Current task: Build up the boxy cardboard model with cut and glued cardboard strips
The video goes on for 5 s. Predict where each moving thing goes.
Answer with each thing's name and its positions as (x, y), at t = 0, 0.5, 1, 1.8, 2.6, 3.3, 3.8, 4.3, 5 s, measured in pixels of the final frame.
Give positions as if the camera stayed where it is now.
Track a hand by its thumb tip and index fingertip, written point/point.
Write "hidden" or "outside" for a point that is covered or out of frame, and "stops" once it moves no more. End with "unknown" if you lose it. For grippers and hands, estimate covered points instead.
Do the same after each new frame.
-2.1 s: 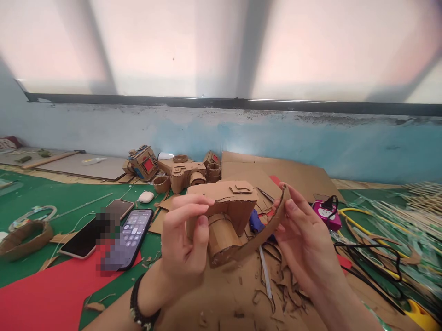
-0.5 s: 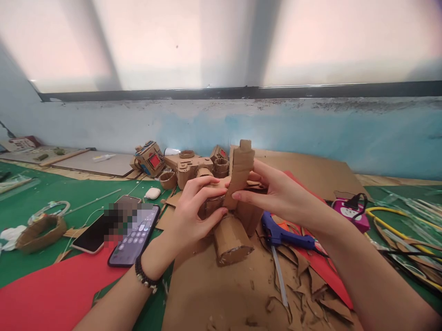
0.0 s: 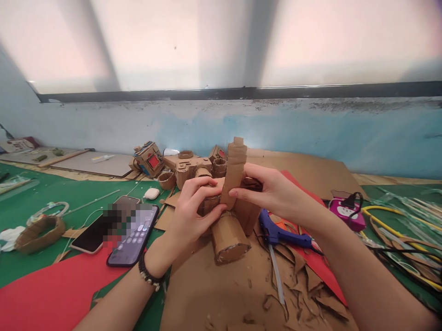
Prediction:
long cardboard strip: (234, 173) (228, 174) (229, 176) (247, 225) (264, 224) (267, 229) (259, 187) (261, 169) (263, 175)
left hand: (222, 202)/(222, 193) (223, 203)/(223, 197) (222, 204)/(224, 195) (223, 221)/(230, 205) (275, 184)/(254, 193) (272, 164)/(274, 183) (270, 162)/(263, 187) (274, 170)/(268, 191) (273, 160)/(259, 159)
right hand: (227, 190)/(230, 191) (227, 188)/(243, 197) (229, 178)/(228, 168) (245, 204)/(243, 205) (268, 184)/(279, 205) (266, 164)/(276, 179) (273, 171)/(262, 159) (277, 173)/(264, 171) (280, 167)/(267, 154)

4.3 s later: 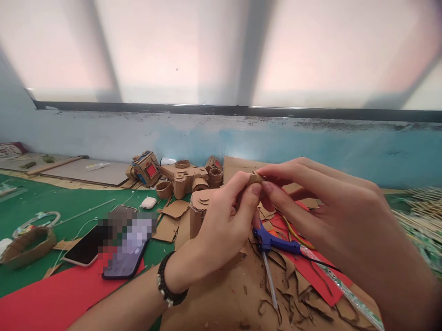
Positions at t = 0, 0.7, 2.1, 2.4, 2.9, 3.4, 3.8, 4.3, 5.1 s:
left hand: (264, 183)/(260, 200) (262, 176)/(252, 173) (266, 176)/(266, 192) (271, 177)/(265, 192) (272, 176)/(264, 196) (273, 172)/(265, 190) (251, 162)/(262, 199) (248, 166)/(254, 214) (251, 165)/(252, 183)
right hand: (266, 186)/(256, 184) (268, 181)/(258, 171) (259, 180)/(254, 173) (260, 178)/(250, 177) (269, 173)/(260, 169) (261, 171)/(250, 175) (258, 185)/(247, 169) (252, 188)/(253, 181) (256, 181)/(262, 197)

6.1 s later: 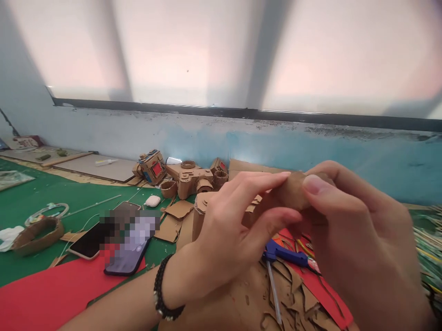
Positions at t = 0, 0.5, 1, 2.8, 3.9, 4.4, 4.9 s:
long cardboard strip: (289, 191) (288, 190) (289, 186) (280, 204) (299, 228) (296, 224) (314, 211)
left hand: (300, 208)/(299, 185) (289, 198)/(299, 169) (290, 195)/(296, 170) (273, 204)/(313, 170) unknown
right hand: (296, 173)/(307, 217) (290, 177)/(305, 217) (281, 176)/(297, 225) (261, 218)/(277, 262) (311, 233)/(304, 302) (314, 222)/(290, 258) unknown

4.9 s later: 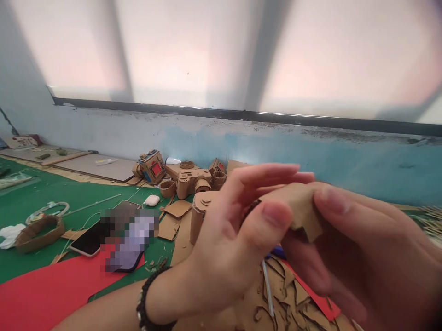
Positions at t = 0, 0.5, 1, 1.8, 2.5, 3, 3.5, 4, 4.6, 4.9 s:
long cardboard strip: (296, 204) (268, 194) (249, 210) (282, 184) (254, 186) (246, 201) (255, 218) (271, 230) (262, 246) (266, 252)
left hand: (309, 195)/(310, 173) (252, 167)/(287, 174) (267, 164)/(260, 181) (296, 201)/(294, 203) (267, 181)/(265, 190) (269, 177)/(254, 183) (304, 196)/(272, 202) (278, 192)/(273, 200) (282, 200)/(287, 214) (280, 207)/(288, 219)

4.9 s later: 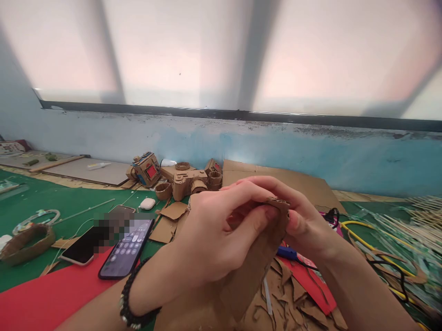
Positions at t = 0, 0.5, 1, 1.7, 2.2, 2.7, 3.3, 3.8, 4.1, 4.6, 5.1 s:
long cardboard strip: (258, 253) (259, 212) (237, 203) (244, 203) (246, 188) (247, 190) (249, 178) (258, 183) (265, 185) (249, 184) (247, 184)
left hand: (272, 207)/(280, 218) (258, 193)/(267, 197) (244, 178)/(238, 179) (244, 181)/(242, 185) (246, 181)/(251, 180) (243, 182)/(245, 190) (245, 181)/(249, 182) (244, 192)/(261, 173) (243, 197)/(270, 182) (249, 189)/(253, 178) (249, 187)/(249, 184)
right hand: (289, 221)/(239, 186) (266, 207)/(243, 170) (250, 190)/(248, 187) (257, 185)/(250, 184) (260, 181)/(256, 175) (259, 186)/(257, 182) (265, 186)/(262, 167) (268, 185)/(274, 168) (267, 186)/(266, 184) (267, 181)/(270, 177) (259, 175)/(258, 178)

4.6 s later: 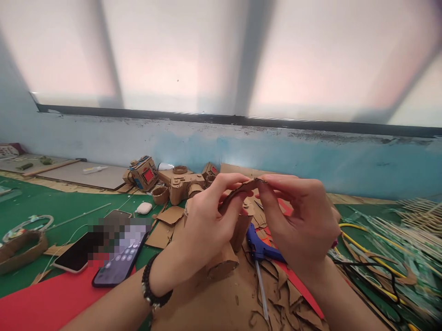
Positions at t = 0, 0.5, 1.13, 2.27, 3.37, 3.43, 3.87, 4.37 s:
long cardboard strip: (243, 188) (241, 189) (225, 172) (228, 158) (233, 144) (238, 144) (254, 154) (255, 148)
scissors with red and yellow handles: hidden hidden (289, 238) (282, 227) (264, 241) (263, 238) (268, 236) (270, 235)
left hand: (243, 193)/(247, 183) (244, 191)/(243, 189) (180, 144)/(210, 164) (248, 191)/(236, 183) (250, 181)/(236, 193) (253, 183)/(238, 195) (262, 195)/(249, 207) (260, 196)/(257, 211)
right hand: (261, 186)/(262, 182) (252, 180)/(252, 182) (262, 191)/(274, 203) (288, 233)/(286, 231) (259, 264)/(253, 243) (258, 262)/(252, 243) (259, 252)/(252, 246) (260, 250)/(258, 252)

